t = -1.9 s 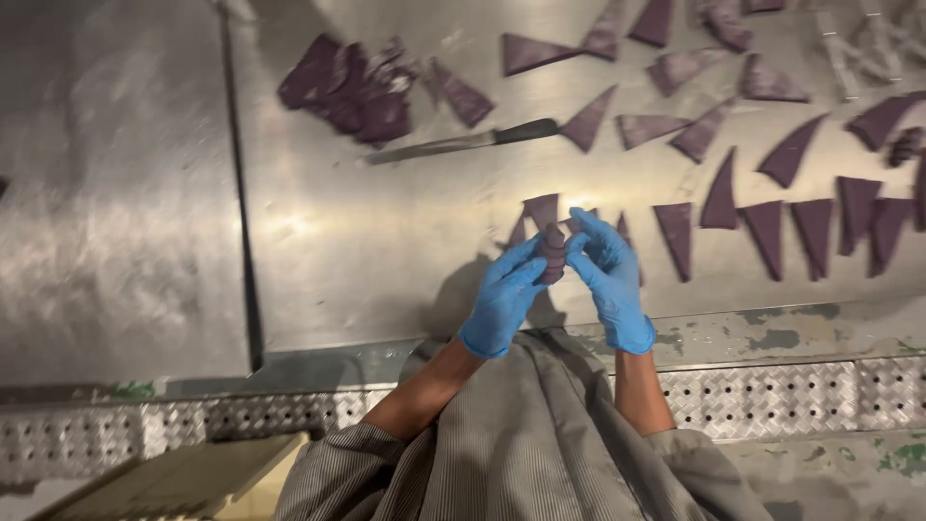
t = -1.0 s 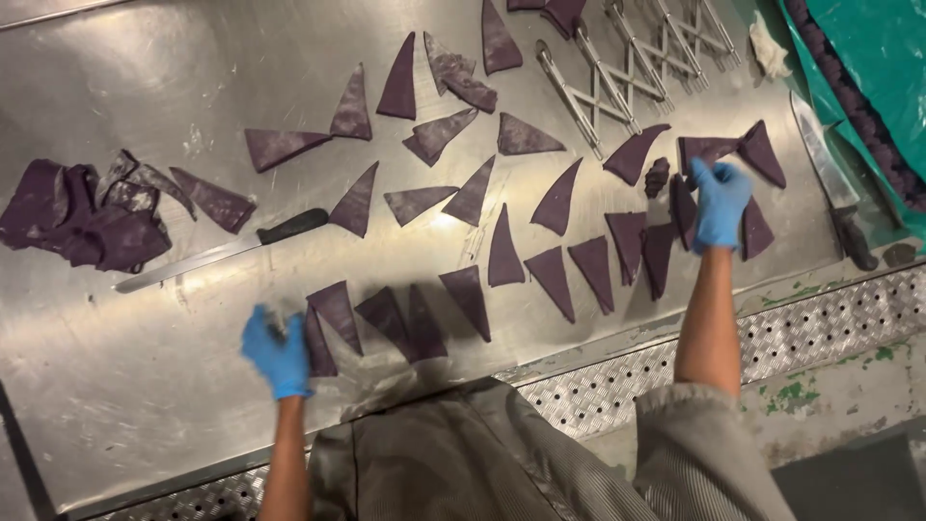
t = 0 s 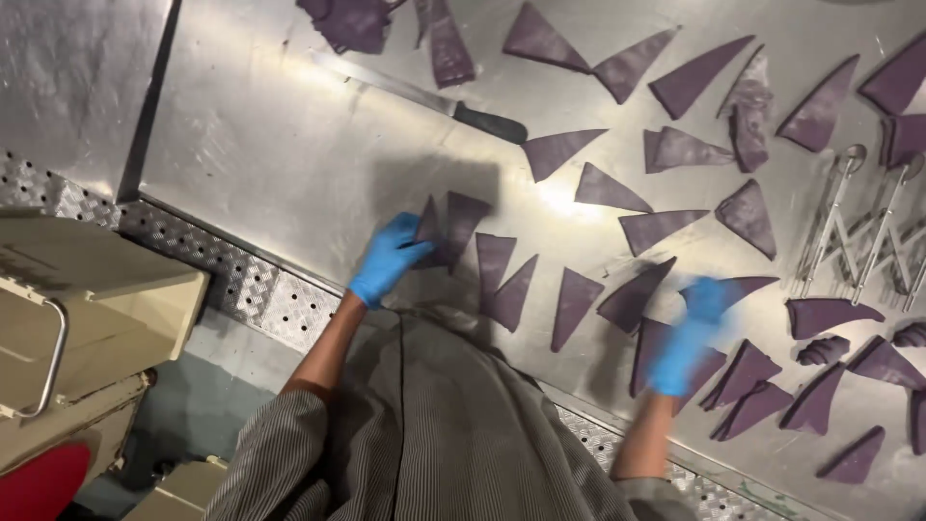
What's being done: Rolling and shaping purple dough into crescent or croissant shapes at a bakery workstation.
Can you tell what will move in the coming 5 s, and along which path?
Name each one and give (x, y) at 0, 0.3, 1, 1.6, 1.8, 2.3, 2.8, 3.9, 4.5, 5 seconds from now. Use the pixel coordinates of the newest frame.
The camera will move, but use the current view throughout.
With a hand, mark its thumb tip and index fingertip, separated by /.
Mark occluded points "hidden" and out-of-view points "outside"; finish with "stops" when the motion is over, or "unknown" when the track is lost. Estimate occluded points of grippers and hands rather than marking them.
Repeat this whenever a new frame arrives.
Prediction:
purple dough piece: (428, 226) (437, 234) (342, 250) (337, 224) (330, 213) (360, 219) (365, 218) (356, 172) (362, 189) (351, 192)
purple dough piece: hidden (450, 242) (375, 244) (418, 229) (532, 234) (532, 244) stops
left hand: (427, 245)/(424, 237) (429, 228)/(429, 213) (343, 261)/(350, 230) (321, 232)/(322, 200) (306, 221)/(308, 190) (323, 214)/(335, 196) (352, 247)/(346, 228) (373, 278)/(368, 231) (358, 277)/(356, 237) (330, 234)/(337, 223)
right hand: (696, 297)/(694, 282) (455, 273)/(457, 250) (338, 256)/(334, 256) (417, 234)/(412, 219) (534, 248)/(526, 237) (382, 230)/(377, 239) (366, 200)/(364, 197) (356, 79)/(352, 84) (351, 143)/(364, 121) (351, 243)/(345, 232)

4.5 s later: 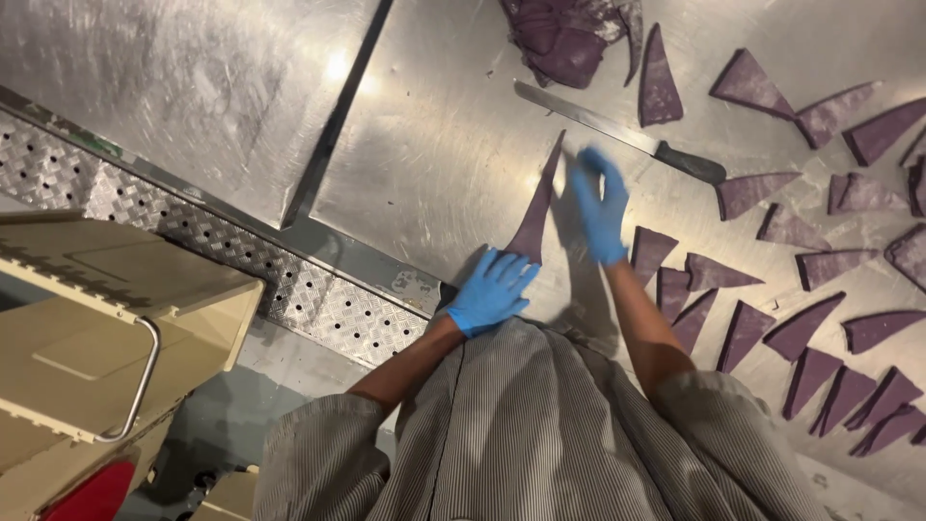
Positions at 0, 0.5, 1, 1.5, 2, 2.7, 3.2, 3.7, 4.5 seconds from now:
left hand: (527, 302)/(531, 263) (497, 257)/(507, 248) (511, 245)/(509, 241) (505, 255)/(508, 239) (514, 261)/(513, 250) (521, 255)/(520, 239) (519, 248)/(522, 237) (526, 245)/(525, 232) (529, 238)/(527, 223)
right hand: (575, 177)/(585, 155) (541, 271)/(541, 261) (537, 264)/(542, 255) (544, 270)/(549, 259) (526, 270)/(540, 254) (532, 265)/(533, 254) (532, 259)/(535, 247) (530, 255)/(535, 240) (534, 246)/(540, 227)

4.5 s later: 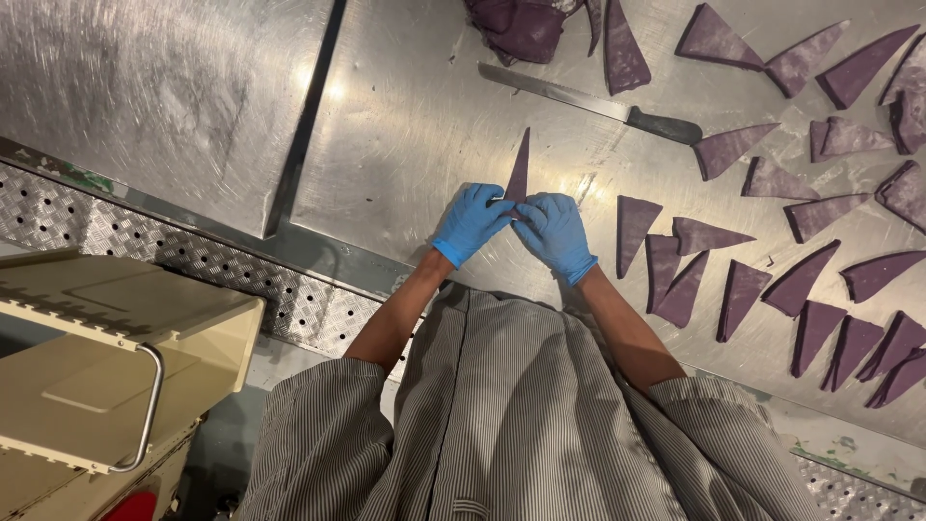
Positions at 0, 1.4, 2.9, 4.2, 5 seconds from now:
purple dough piece: (518, 179) (575, 255) (724, 304) (743, 307) outside
left hand: (512, 219)/(509, 204) (559, 255)/(571, 237) (701, 315)/(712, 295) (727, 318)/(742, 306) (707, 240)/(700, 215)
right hand: (516, 226)/(519, 205) (589, 264)/(586, 214) (738, 321)/(755, 268) (745, 324)/(761, 286) outside

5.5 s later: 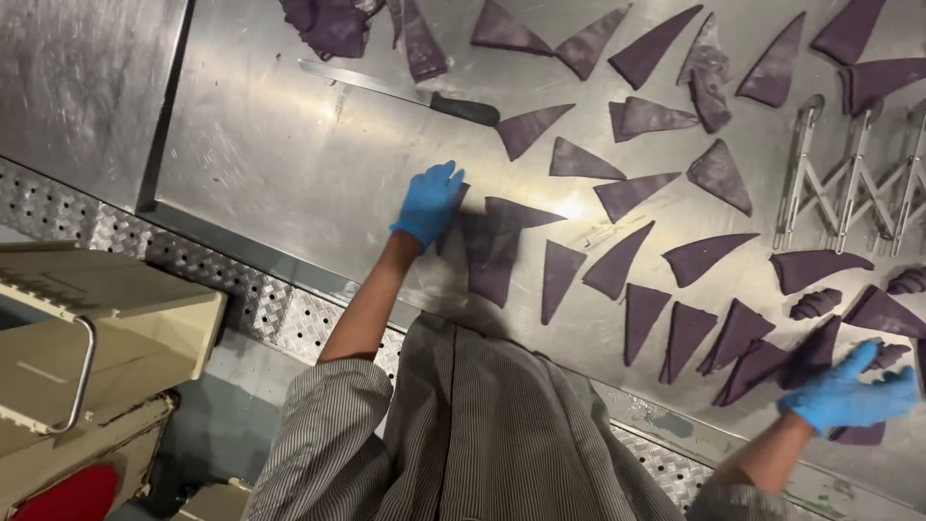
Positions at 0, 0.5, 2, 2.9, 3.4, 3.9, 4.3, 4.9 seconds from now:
purple dough piece: (517, 216) (517, 216) (374, 217) (371, 209) (377, 171) (373, 177) (362, 190) (371, 196)
left hand: (449, 190)/(456, 166) (451, 200)/(456, 189) (349, 222)/(357, 214) (364, 281)/(368, 237) (363, 277)/(364, 230) (361, 277)/(361, 227) (330, 237)/(334, 217) (337, 233)/(340, 227)
right hand: (858, 351)/(902, 368) (530, 283)/(544, 273) (370, 188)/(340, 191) (349, 179)/(347, 181) (364, 80)/(358, 88) (371, 52)/(370, 60) (319, 241)/(327, 215) (346, 236)/(342, 224)

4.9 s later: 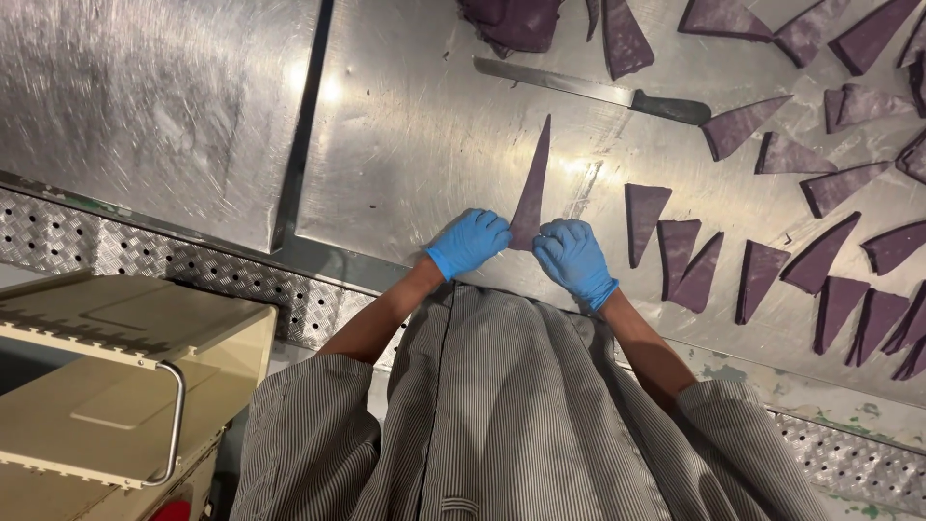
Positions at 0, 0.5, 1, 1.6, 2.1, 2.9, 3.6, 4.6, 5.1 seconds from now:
purple dough piece: (530, 200) (530, 200) (530, 196) (531, 191) (533, 190) (534, 186) (536, 175) (540, 159) (550, 203)
left hand: (496, 244)/(501, 237) (508, 240)/(508, 224) (513, 249)/(506, 239) (518, 245)/(515, 230) (517, 247)/(521, 231) (519, 239)/(523, 222) (526, 226)/(526, 212) (528, 209)/(553, 180) (538, 204)/(542, 195)
right hand: (537, 252)/(537, 240) (539, 246)/(542, 232) (524, 251)/(533, 235) (523, 243)/(539, 232) (530, 241)/(534, 231) (529, 235)/(533, 220) (529, 225)/(536, 207) (536, 205)/(548, 185) (555, 217)/(564, 170)

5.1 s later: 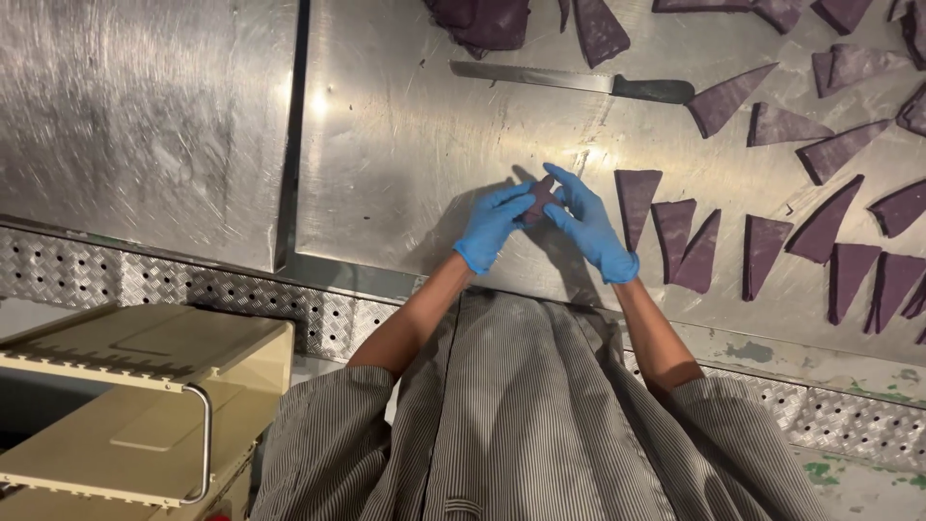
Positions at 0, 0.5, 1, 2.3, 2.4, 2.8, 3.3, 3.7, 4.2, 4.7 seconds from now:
purple dough piece: (540, 198) (629, 232) (730, 235) (733, 273) (726, 271) (743, 278) (859, 288) (908, 286) outside outside
left hand: (528, 200)/(533, 190) (611, 240)/(616, 219) (709, 247)/(710, 217) (716, 274)/(728, 246) (710, 279)/(723, 251) (722, 282)/(732, 254) (843, 287)/(834, 246) (861, 273)/(847, 239) (604, 183)/(599, 160) (622, 191)/(637, 161)
right hand: (544, 212)/(550, 164) (631, 242)/(638, 185) (749, 250)/(757, 190) (749, 278)/(772, 221) (743, 281)/(763, 226) (764, 290)/(793, 239) (884, 294)/(883, 255) (912, 295)/(883, 281) outside outside

